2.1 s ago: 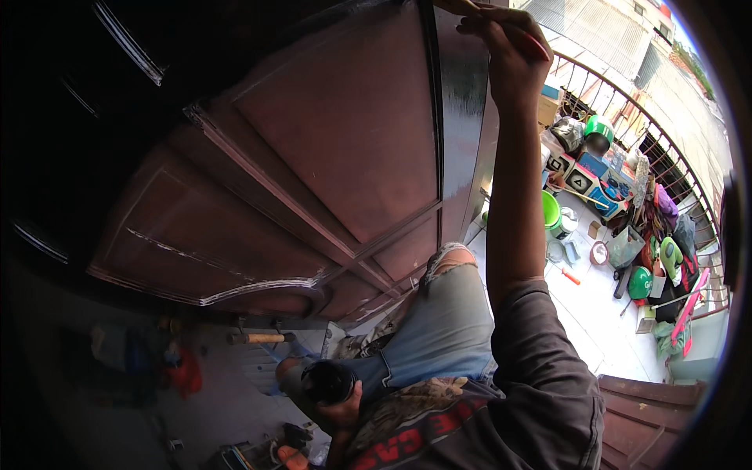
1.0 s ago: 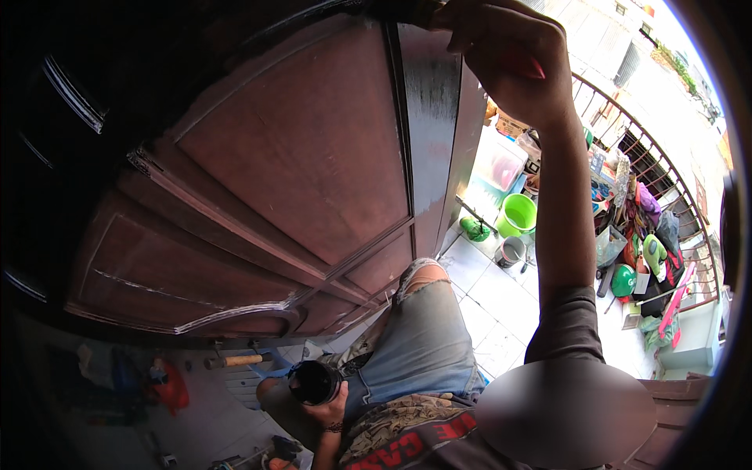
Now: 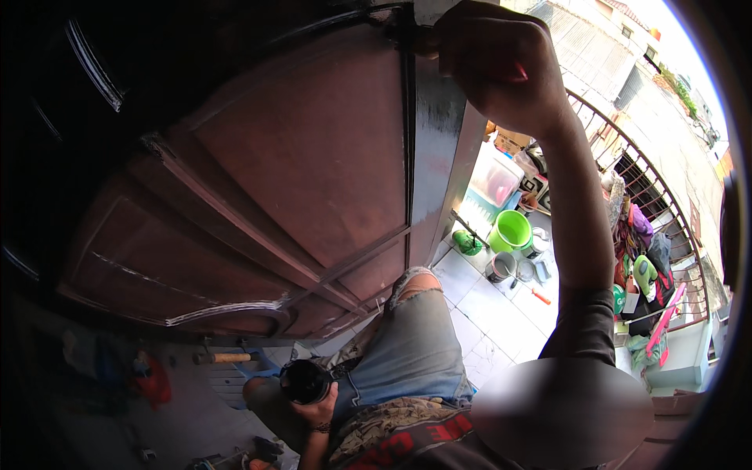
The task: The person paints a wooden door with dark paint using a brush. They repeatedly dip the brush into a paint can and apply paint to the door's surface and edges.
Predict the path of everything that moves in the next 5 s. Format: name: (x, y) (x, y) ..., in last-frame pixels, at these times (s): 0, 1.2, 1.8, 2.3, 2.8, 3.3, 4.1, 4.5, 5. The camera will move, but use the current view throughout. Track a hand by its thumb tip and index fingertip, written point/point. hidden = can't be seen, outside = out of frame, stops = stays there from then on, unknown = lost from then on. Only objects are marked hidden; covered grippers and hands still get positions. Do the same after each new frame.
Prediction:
paintbrush with red-tipped wooden handle: (444, 47) (462, 8) (462, 31) (468, 30) (446, 113) (362, 279) (300, 407) (303, 401) (299, 393)
small black paint can: (304, 382) (304, 381) (304, 382) (304, 381) (305, 381) (322, 358) (300, 388) (303, 386) (305, 382)
left hand: (334, 388)/(288, 373) (334, 386)/(288, 373) (333, 386)/(288, 373) (335, 386)/(288, 373) (335, 386)/(288, 373) (339, 374)/(293, 351) (320, 396)/(271, 376) (319, 394)/(271, 375) (319, 389)/(270, 375)
right hand: (474, 63)/(447, 58) (488, 29)/(475, 28) (468, 57)/(455, 50) (472, 49)/(462, 43) (450, 153)/(439, 142) (390, 264)/(387, 249) (313, 406)/(294, 411) (313, 401)/(295, 408) (313, 392)/(296, 400)

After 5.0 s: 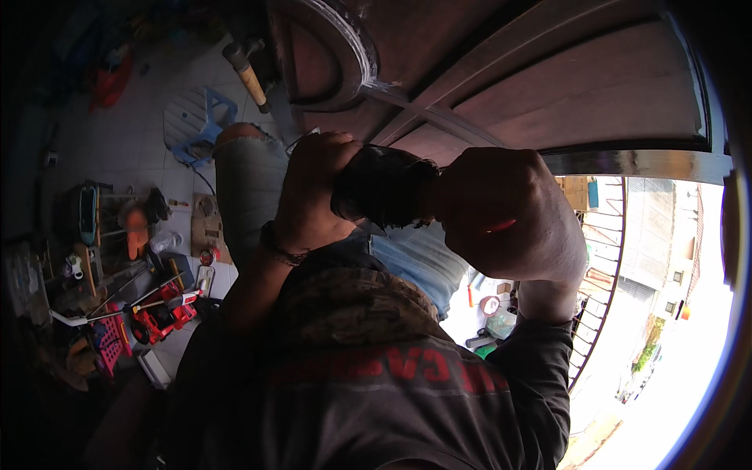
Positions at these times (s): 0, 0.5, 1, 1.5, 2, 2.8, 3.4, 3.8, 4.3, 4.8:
paintbrush with red-tipped wooden handle: (444, 206) (459, 181) (446, 167) (450, 132) (436, 147) (488, 167) (561, 202) (687, 176) (678, 172) (616, 165)
small black paint can: (380, 186) (382, 181) (377, 172) (381, 159) (373, 169) (375, 168) (337, 162) stops
left hand: (369, 203)/(359, 140) (361, 198)/(358, 140) (363, 193)/(362, 142) (369, 175)/(342, 129) (362, 182)/(341, 139) (361, 185)/(344, 133) (350, 198)/(326, 148) (346, 187)/(323, 141) stops
right hand: (461, 219)/(440, 212) (462, 194)/(458, 181) (435, 160)/(451, 146) (446, 127)/(453, 131) (433, 139)/(446, 130) (506, 170)/(500, 159) (574, 220)/(571, 214) (664, 180)/(670, 174) (677, 173)/(680, 167) (612, 158)/(618, 170)

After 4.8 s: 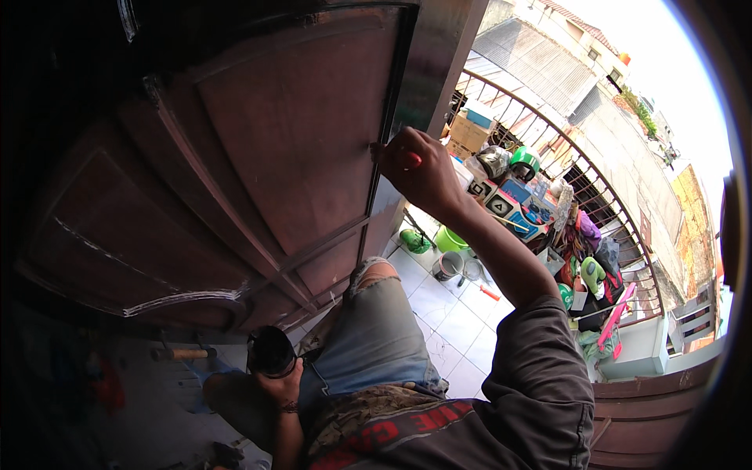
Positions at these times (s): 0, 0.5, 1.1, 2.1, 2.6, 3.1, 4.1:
paintbrush with red-tipped wooden handle: (391, 155) (416, 90) (419, 54) (385, 185) (407, 142) (389, 175) (378, 226)
right hand: (383, 155)/(396, 154) (409, 125)/(402, 113) (409, 98)/(404, 84) (383, 212)/(378, 202) (399, 169)/(393, 160) (392, 182)/(384, 176) (380, 244)/(375, 239)

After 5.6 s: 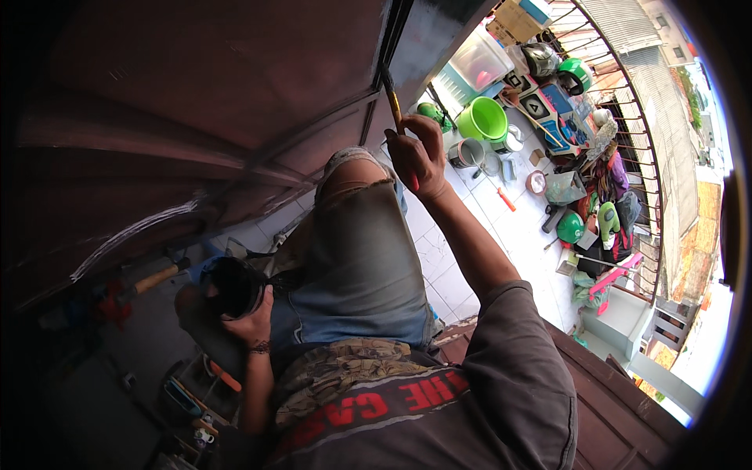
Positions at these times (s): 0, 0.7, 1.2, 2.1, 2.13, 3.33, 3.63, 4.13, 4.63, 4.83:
paintbrush with red-tipped wooden handle: (398, 123) (383, 121) (399, 122) (407, 85) (402, 97) hidden hidden hidden hidden hidden
small black paint can: (233, 289) (222, 290) (224, 289) (232, 285) (232, 285) (232, 273) stops
right hand: (388, 142)/(390, 132) (377, 140)/(379, 130) (389, 137)/(394, 132) (401, 126)/(398, 104) (400, 127)/(397, 108) unknown

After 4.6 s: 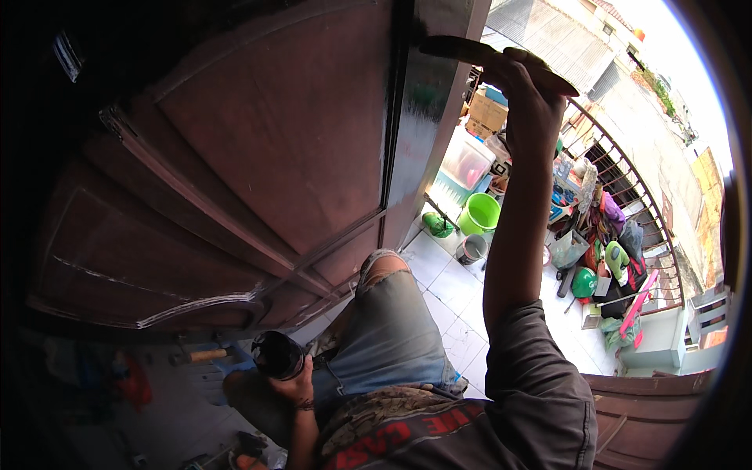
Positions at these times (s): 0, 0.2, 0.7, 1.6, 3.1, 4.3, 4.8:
paintbrush with red-tipped wooden handle: (488, 56) (459, 71) (405, 175) (401, 236) (401, 221) (408, 234) (437, 247)
right hand: (496, 60)/(493, 52) (471, 69)/(464, 63) (407, 207)/(400, 197) (399, 251)/(394, 247) (402, 232)/(398, 228) (405, 245)/(402, 239) (438, 246)/(440, 242)

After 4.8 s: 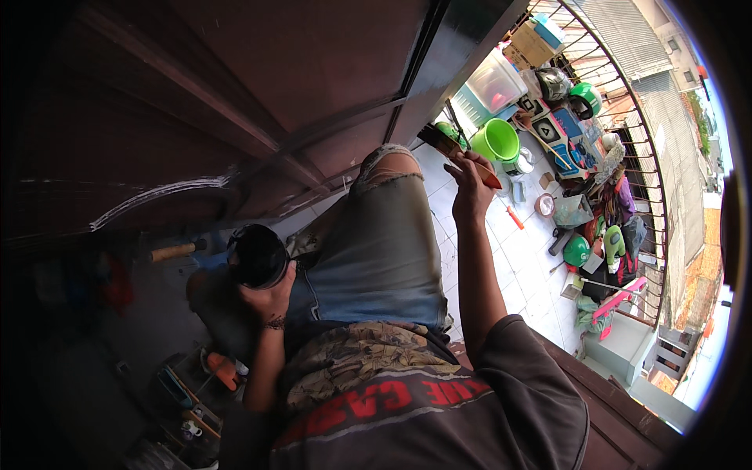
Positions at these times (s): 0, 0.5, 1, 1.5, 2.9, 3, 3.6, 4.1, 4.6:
paintbrush with red-tipped wooden handle: (459, 156) (277, 270) (244, 288) (242, 289) (305, 214) (311, 220) hidden hidden hidden
left hand: (292, 264)/(246, 247) (286, 269)/(238, 252) (278, 272)/(234, 257) (274, 272)/(224, 261) (270, 265)/(231, 260) (276, 268)/(235, 258) (284, 268)/(234, 253) stops
right hand: (461, 156)/(464, 153) (286, 278)/(285, 256) (254, 291)/(242, 299) (242, 284)/(237, 277) (320, 192)/(310, 196) (324, 203)/(313, 208) unknown

